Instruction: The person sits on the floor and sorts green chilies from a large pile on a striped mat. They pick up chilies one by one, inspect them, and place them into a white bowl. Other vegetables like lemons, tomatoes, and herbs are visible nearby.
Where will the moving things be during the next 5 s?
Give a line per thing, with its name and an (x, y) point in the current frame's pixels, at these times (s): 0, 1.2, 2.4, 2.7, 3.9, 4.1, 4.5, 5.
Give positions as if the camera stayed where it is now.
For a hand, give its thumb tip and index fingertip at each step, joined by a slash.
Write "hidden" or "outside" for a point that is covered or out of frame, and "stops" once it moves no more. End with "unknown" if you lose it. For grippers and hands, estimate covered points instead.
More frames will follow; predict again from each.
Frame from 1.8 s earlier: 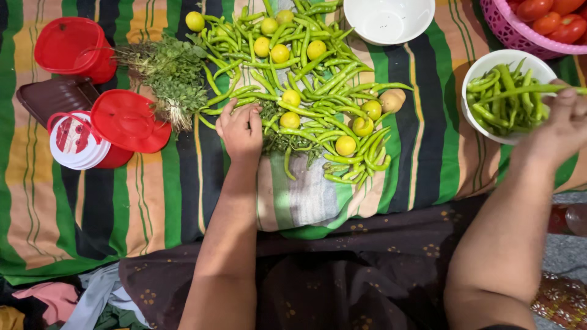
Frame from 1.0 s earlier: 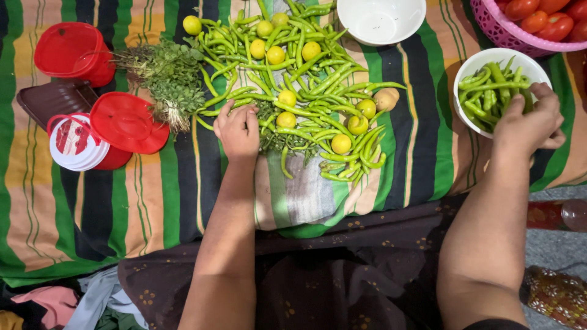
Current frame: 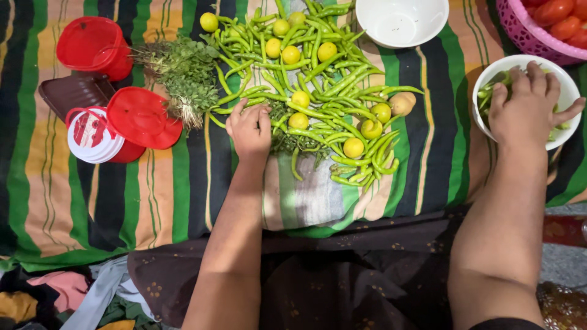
long slender green chili: hidden hidden hidden hidden (398, 120) (430, 104) (518, 85) (527, 93)
right hand: (501, 89)/(516, 72) (505, 95)/(495, 88) (582, 125)/(586, 106) (567, 135)/(574, 123) (434, 112)/(434, 114) (470, 112)/(469, 111) (567, 109)/(572, 99) (571, 115)/(576, 110)

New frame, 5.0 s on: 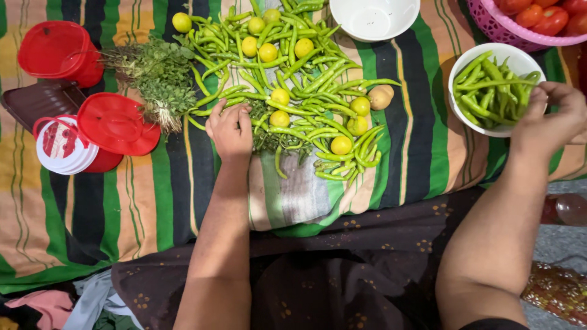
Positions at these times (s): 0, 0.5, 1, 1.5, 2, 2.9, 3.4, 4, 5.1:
long slender green chili: (497, 82) (495, 113) (497, 115) (499, 117) hidden hidden hidden hidden hidden
long green chili: hidden hidden (367, 144) (368, 145) (444, 96) (535, 85) (546, 66) (500, 73) (498, 78)
right hand: (538, 102)/(543, 97) (521, 105)/(505, 103) (454, 115)/(455, 111) (393, 139)/(392, 136) (494, 103)/(494, 103) (563, 103)/(566, 96) (558, 86)/(555, 83) (521, 102)/(524, 95) (538, 99)/(538, 92)

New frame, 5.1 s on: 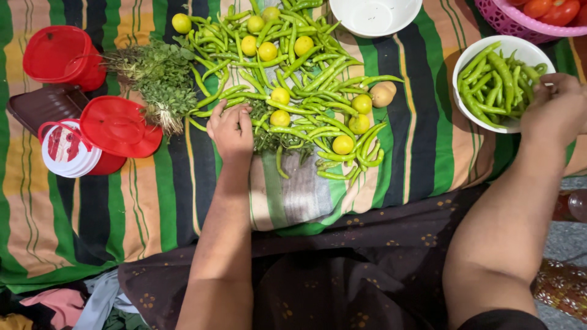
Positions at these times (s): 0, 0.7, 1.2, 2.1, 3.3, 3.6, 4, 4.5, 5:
thick green chili: (368, 143) (368, 143) (363, 144) (553, 60) hidden hidden hidden hidden hidden
curved green chili: (370, 162) (370, 162) (370, 162) (370, 162) (370, 162) (389, 133) (460, 71) (555, 68) (531, 72)
right hand: (545, 95)/(545, 87) (529, 91)/(529, 82) (376, 146)/(368, 144) (562, 95)/(567, 73) (484, 84)/(487, 78) (387, 146)/(395, 129) (477, 92)/(480, 84) (549, 95)/(566, 86) (530, 89)/(533, 88)

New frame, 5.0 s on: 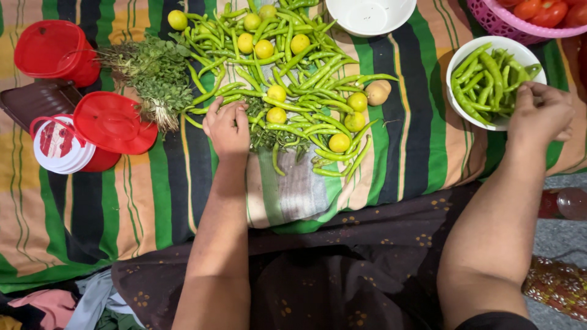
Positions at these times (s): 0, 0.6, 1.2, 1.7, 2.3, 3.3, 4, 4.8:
green chili: (360, 134) (358, 137) (365, 132) (487, 64) (507, 69) hidden hidden hidden
slender green chili: (359, 159) (359, 159) (359, 159) (359, 159) (359, 159) (359, 159) (359, 159) (370, 145)
right hand: (523, 89)/(525, 88) (380, 133)/(378, 126) (392, 115)/(388, 116) (515, 101)/(515, 91) (523, 104)/(525, 97) (509, 103)/(518, 87) (489, 86)/(505, 64) (394, 132)/(387, 127)

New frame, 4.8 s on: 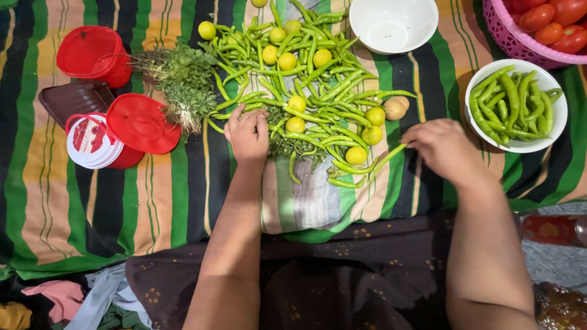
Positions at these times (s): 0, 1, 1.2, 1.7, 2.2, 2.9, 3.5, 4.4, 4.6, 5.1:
slender green chili: (389, 157) (513, 101) (507, 98) hidden hidden hidden hidden hidden hidden hidden
bent green chili: (353, 170) (353, 170) (353, 170) (353, 170) (355, 170) (370, 167) (555, 75) hidden hidden hidden
right hand: (413, 145)/(407, 141) (528, 119)/(533, 115) (513, 124)/(519, 120) (471, 121)/(476, 117) (380, 169)/(375, 160) (398, 160)/(394, 158) (547, 112)/(557, 111) (505, 128)/(503, 121) (446, 123)/(445, 118) (367, 136)/(372, 125)

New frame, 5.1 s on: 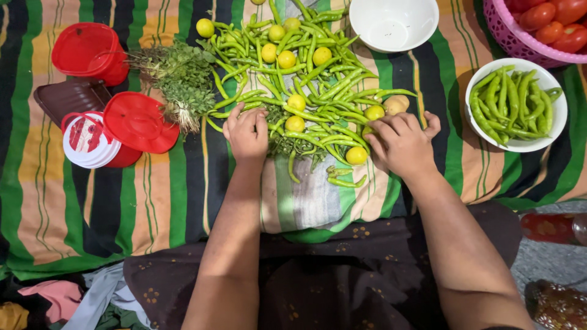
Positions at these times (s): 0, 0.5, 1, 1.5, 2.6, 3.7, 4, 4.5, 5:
green chili: hidden (381, 121) (526, 91) (539, 96) hidden hidden hidden hidden hidden
short green chili: hidden hidden hidden hidden hidden (345, 139) (397, 118) (516, 119) (499, 127)
right hand: (367, 136)/(372, 125) (410, 116)/(413, 118) (556, 110)/(559, 114) (563, 119)/(567, 118) (528, 117)/(528, 106) (354, 151)/(349, 136) (391, 129)/(392, 121) (521, 133)/(535, 128) (522, 143)/(521, 137)

